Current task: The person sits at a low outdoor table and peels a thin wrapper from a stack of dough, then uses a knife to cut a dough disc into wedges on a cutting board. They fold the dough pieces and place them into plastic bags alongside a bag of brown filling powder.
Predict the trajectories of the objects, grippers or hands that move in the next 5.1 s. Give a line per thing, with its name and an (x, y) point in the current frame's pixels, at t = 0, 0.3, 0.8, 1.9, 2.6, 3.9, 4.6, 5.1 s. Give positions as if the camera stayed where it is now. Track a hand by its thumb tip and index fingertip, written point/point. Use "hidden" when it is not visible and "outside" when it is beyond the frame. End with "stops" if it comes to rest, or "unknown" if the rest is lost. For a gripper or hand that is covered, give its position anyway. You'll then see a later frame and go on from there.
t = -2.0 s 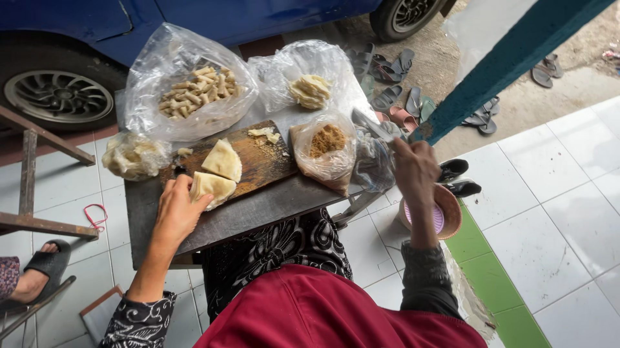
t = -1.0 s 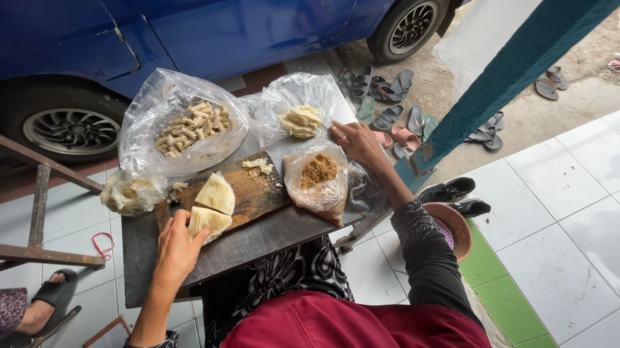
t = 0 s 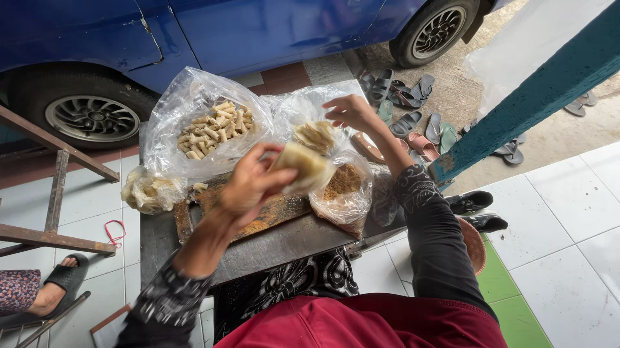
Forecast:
stack of dough wedges: (304, 168) (319, 99) (297, 88) (304, 105) (249, 194) (218, 215) (236, 208) (220, 215)
ragged stack of dough wrappers: (315, 136) (315, 136) (315, 136) (307, 138) (332, 122) (210, 214) (240, 196) (235, 201)
clear plastic bag: (315, 111) (315, 111) (315, 111) (315, 111) (315, 111) (315, 111) (308, 89) (270, 98)
left hand: (288, 174)/(286, 154) (311, 105)/(308, 96) (285, 93)/(280, 80) (293, 107)/(286, 95) (213, 202)/(207, 174) (165, 228)/(168, 212) (247, 205)/(244, 191) (266, 110)/(271, 110)
right hand: (326, 116)/(323, 106) (325, 126)/(330, 116) (320, 118)/(315, 115) (302, 148)/(315, 120) (333, 120)/(331, 109) (242, 200)/(214, 180) (345, 67)/(340, 74) (287, 73)/(282, 68)

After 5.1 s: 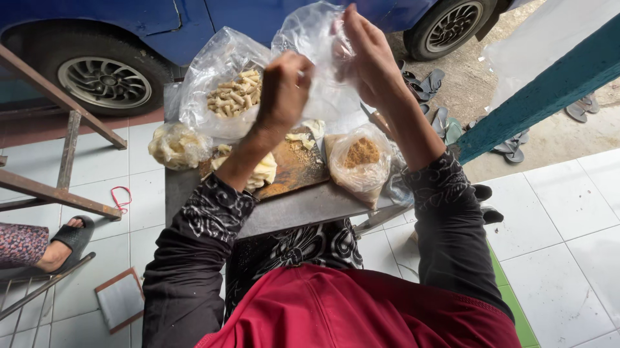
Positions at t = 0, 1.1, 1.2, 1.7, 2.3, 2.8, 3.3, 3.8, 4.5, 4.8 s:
stack of dough wedges: (250, 176) (250, 176) (250, 176) (250, 176) (250, 176) (250, 176) (250, 176) (250, 176) (231, 177) (235, 178)
ragged stack of dough wrappers: (262, 166) (262, 166) (262, 166) (250, 162) (248, 165) (250, 157) (262, 144) (161, 154) (184, 210) (184, 211)
clear plastic bag: (318, 53) (168, 140) (174, 146) (170, 165) (171, 175) (168, 177) (174, 172) (158, 170) (162, 215) (162, 216)
left hand: (308, 67)/(312, 68) (149, 182)/(133, 147) (166, 170)/(144, 149) (135, 173)/(137, 164) (138, 185)/(130, 166) (133, 184)/(127, 164) (142, 181)/(129, 159) (159, 192)/(140, 169) (113, 201)/(146, 197) (120, 205)/(146, 199)
right hand: (344, 26)/(334, 25) (180, 90)/(178, 96) (186, 116)/(187, 111) (236, 195)/(254, 144) (234, 196)/(230, 162) (240, 165)/(237, 149) (260, 161)/(258, 156) (173, 183)/(174, 181) (216, 217)/(201, 206) (240, 175)/(230, 169)

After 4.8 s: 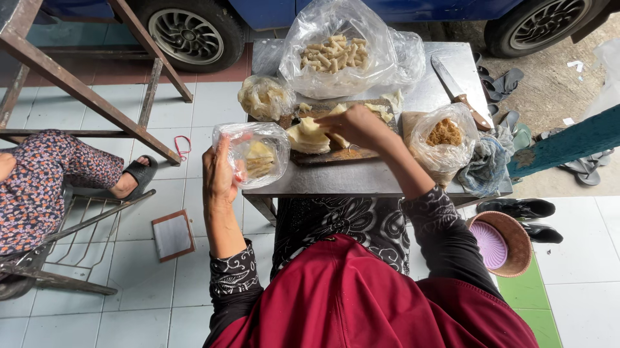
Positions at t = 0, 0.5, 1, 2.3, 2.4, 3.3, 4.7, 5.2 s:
stack of dough wedges: (309, 136) (283, 141) (307, 138) (241, 147) (251, 152) hidden hidden hidden
stack of dough wedges: (338, 116) (338, 116) (338, 116) (338, 116) (338, 116) (344, 118) (250, 161) hidden
clear plastic bag: (253, 154) (253, 156) (246, 144) (232, 148) (236, 149) (249, 164) (239, 164) (239, 152)
left hand: (222, 134)/(241, 135) (224, 136)/(236, 128) (219, 137)/(242, 135) (202, 137)/(210, 121) (201, 138)/(213, 124) (214, 150)/(243, 143) (206, 147)/(232, 132) (195, 125)/(231, 115)
right hand: (324, 130)/(315, 122) (298, 138)/(293, 126) (245, 165)/(246, 168) (247, 164)/(243, 157) (241, 176)/(230, 161) (336, 134)/(318, 110) (272, 172)/(250, 171) (351, 118)/(353, 112)

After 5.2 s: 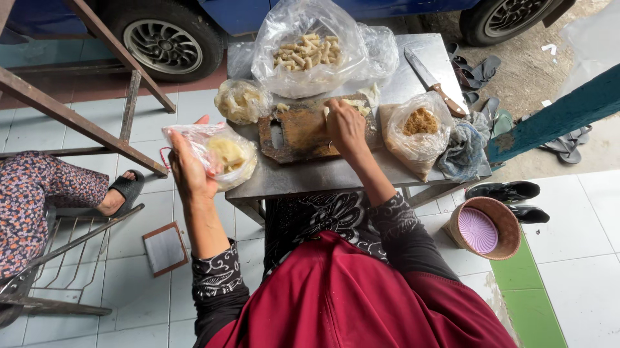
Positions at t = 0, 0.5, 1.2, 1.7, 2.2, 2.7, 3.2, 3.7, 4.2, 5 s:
knife with wooden handle: (432, 83) (432, 83) (432, 83) (432, 83) (432, 83) (440, 80) (422, 92) (541, 48) stops
clear plastic bag: (217, 155) (221, 151) (248, 164) (241, 165) (248, 167) (258, 163) (316, 80) outside (439, 54) (436, 51)
left hand: (169, 131)/(206, 119) (164, 117)/(208, 104) (194, 116)/(234, 110) (202, 118)/(225, 115) (194, 114)/(217, 130) (210, 109)/(236, 118) outside outside (454, 15)/(434, 5) (430, 33)/(418, 16)
right hand: (328, 114)/(330, 109) (387, 70)/(383, 70) (386, 77)/(385, 68) (245, 168)/(240, 159) (263, 158)/(245, 151) (444, 98)/(440, 88) (453, 110)/(445, 106) (530, 14)/(491, 18) (470, 43)/(462, 47) (467, 30)/(459, 31)

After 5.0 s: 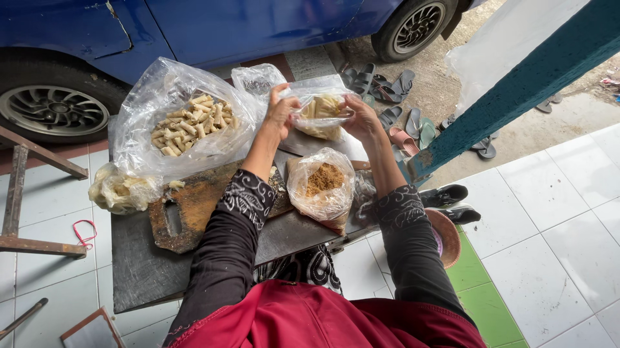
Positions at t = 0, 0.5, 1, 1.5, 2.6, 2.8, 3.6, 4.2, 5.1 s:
crumpled clear plastic bag: (258, 85) (258, 85) (262, 88) (269, 90) (270, 107) stops
left hand: (305, 97)/(293, 80) (285, 84)/(301, 107) (273, 103)/(265, 88) (288, 107)/(280, 99) (303, 124)/(301, 118) (314, 133)/(311, 130) (316, 130)/(313, 118) (187, 248)/(181, 243) (185, 259)/(174, 237)
right hand: (342, 89)/(337, 88) (335, 99)/(332, 100) (324, 114)/(325, 101) (327, 116)/(329, 103) (337, 108)/(339, 89) (333, 110)/(332, 103) (316, 116)/(320, 100) (335, 126)/(337, 123) (264, 244)/(264, 235)

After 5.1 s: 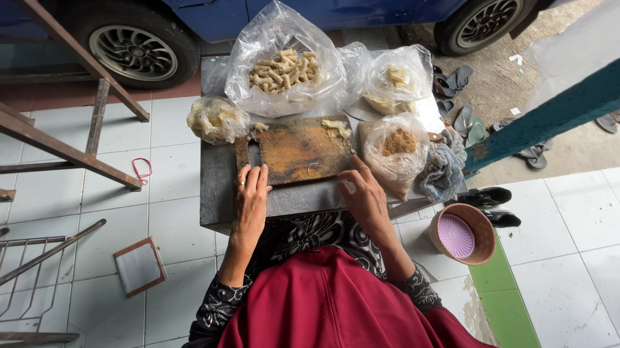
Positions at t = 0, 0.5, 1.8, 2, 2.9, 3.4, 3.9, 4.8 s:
small bag of dough scraps: (217, 120) (217, 120) (203, 132) (236, 149) (258, 175) (268, 171) (264, 170) (267, 164)
left hand: (268, 187)/(264, 165) (269, 191)/(264, 167) (182, 146)/(183, 133) (227, 170)/(213, 154) (253, 187)/(238, 170) (273, 198)/(263, 186) (260, 192)/(248, 178) (234, 188)/(239, 178)
right hand: (341, 186)/(343, 178) (332, 174)/(331, 165) (263, 165)/(263, 130) (253, 188)/(260, 145) (284, 174)/(269, 163) (277, 168)/(273, 162) (282, 173)/(270, 169) (274, 185)/(270, 161)

